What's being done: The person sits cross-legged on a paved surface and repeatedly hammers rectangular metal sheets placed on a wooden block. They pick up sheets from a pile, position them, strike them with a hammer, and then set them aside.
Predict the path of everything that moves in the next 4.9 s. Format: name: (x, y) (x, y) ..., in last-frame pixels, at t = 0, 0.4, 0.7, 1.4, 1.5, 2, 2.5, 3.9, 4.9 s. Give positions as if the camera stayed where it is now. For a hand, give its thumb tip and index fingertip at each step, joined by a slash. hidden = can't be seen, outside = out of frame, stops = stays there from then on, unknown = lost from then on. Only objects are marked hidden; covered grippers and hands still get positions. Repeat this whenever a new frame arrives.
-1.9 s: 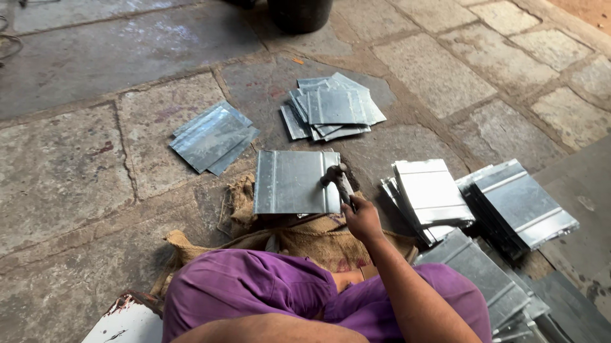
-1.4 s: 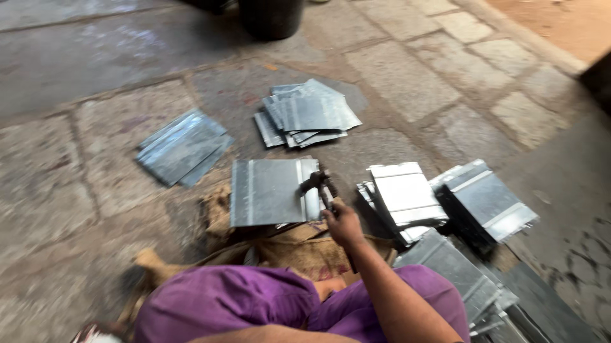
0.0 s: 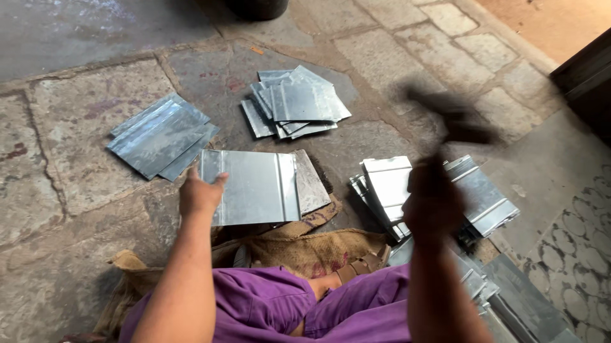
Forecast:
hammer: (443, 145) (330, 171) (404, 117) (481, 122) (552, 151) (386, 128) (335, 185) (372, 161) (511, 229)
left hand: (227, 176)/(194, 172) (233, 175)/(198, 164) (232, 173)/(197, 161) (231, 175)/(202, 164) (232, 174)/(203, 163) (229, 172)/(207, 167) (227, 169)/(207, 166) (214, 171)/(198, 179) (204, 174)/(189, 184)
right hand: (419, 175)/(419, 168) (338, 182)/(333, 178) (394, 151)/(392, 148) (439, 158)/(438, 145) (436, 165)/(438, 153) (387, 159)/(383, 157) (341, 195)/(339, 196) (373, 186)/(367, 190) (416, 213)/(410, 206)

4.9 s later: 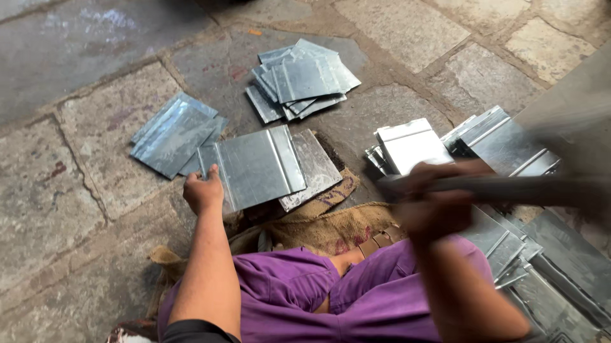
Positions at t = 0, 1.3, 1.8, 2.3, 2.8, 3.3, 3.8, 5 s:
hammer: (535, 191) (340, 168) (331, 156) (333, 147) (333, 142) (337, 143) (321, 147) (332, 139)
grooved rectangular metal sheet: (251, 170) (252, 170) (254, 173) (254, 172) (256, 174) (254, 177) (253, 177) (237, 172)
left hand: (215, 166)/(204, 178) (225, 166)/(200, 174) (227, 164)/(203, 171) (228, 165)/(202, 173) (228, 168)/(208, 178) (227, 170)/(206, 179) (224, 171)/(205, 180) (208, 173)/(191, 185)
right hand: (423, 184)/(417, 177) (349, 192)/(350, 178) (338, 177)/(339, 167) (338, 174)/(341, 161) (334, 167)/(336, 157) (333, 161)/(332, 153) (321, 162)/(321, 153) (331, 164)/(334, 151)

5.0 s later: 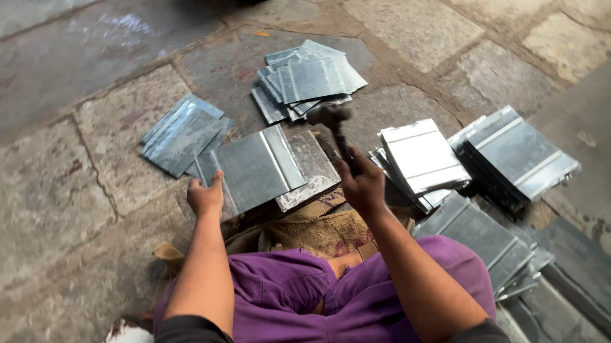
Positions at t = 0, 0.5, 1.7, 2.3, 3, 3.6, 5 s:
hammer: (340, 138) (336, 175) (353, 150) (338, 165) (360, 164) (336, 185) (324, 178)
grooved rectangular metal sheet: (250, 171) (253, 172) (265, 168) stops
left hand: (222, 171)/(207, 183) (221, 171)/(210, 179) (234, 165)/(212, 169) (232, 162)/(213, 165) stops
right hand: (339, 163)/(342, 150) (342, 191)/(346, 187) (356, 169)/(360, 159) (346, 181)/(347, 175) (352, 186)/(351, 170) (344, 196)/(344, 187) (336, 190)/(337, 181)

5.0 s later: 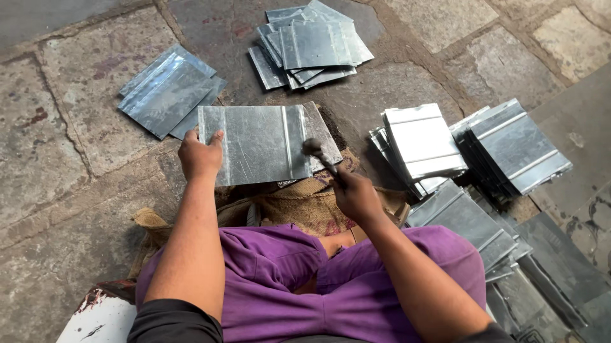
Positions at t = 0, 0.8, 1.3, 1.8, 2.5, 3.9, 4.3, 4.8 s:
hammer: (325, 161) (367, 143) (370, 146) (368, 149) (328, 149) (319, 148) (326, 144) (323, 149)
grooved rectangular metal sheet: (254, 144) (252, 151) (252, 150) (252, 152) (253, 154) (255, 159) stops
right hand: (336, 175)/(338, 165) (357, 169)/(365, 151) (358, 166)/(362, 154) (356, 169)/(360, 159) (330, 170)/(332, 163) (325, 165)/(328, 152) (331, 164)/(334, 158) (334, 163)/(336, 150)

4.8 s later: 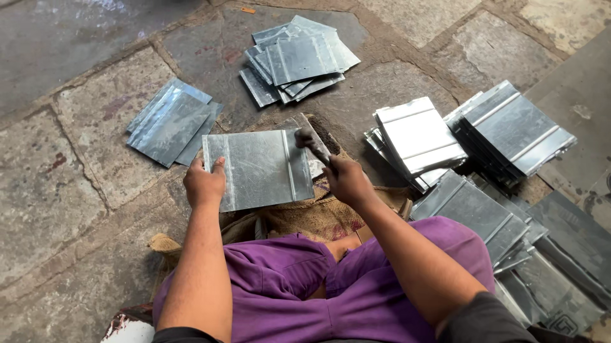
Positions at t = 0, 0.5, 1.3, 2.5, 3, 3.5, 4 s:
hammer: (317, 152) (319, 143) (322, 133) (539, 127) (545, 66) (362, 82) (322, 139)
grooved rectangular metal sheet: (258, 169) (257, 168) (259, 168) (270, 175) stops
left hand: (223, 160)/(206, 163) (224, 159)/(206, 164) (224, 159)/(205, 162) (249, 163)/(216, 148) stops
right hand: (329, 164)/(330, 151) (324, 158)/(326, 149) (322, 150)/(324, 142) (402, 132)/(399, 126) (466, 89)/(468, 88) (378, 129)/(375, 117) (336, 160)/(337, 155)

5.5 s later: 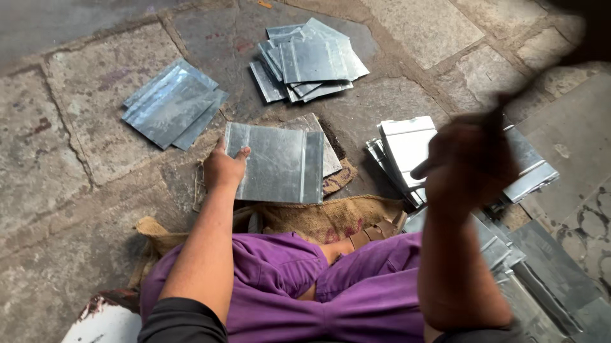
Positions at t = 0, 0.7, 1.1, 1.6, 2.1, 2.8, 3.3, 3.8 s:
hammer: (525, 88) (575, 141) (348, 124) (326, 159) (448, 175) (346, 165) (566, 193) (468, 93)
left hand: (250, 148)/(221, 136) (247, 147)/(223, 139) (246, 144)/(219, 142) (246, 146)/(221, 143) (246, 148)/(225, 150) (241, 145)/(217, 145) stops
right hand: (460, 139)/(451, 125) (447, 155)/(450, 144) (355, 160)/(355, 165) (334, 181)/(337, 173) (355, 182)/(358, 171) (333, 193)/(333, 188) (455, 171)/(460, 182) (459, 152)/(448, 142)

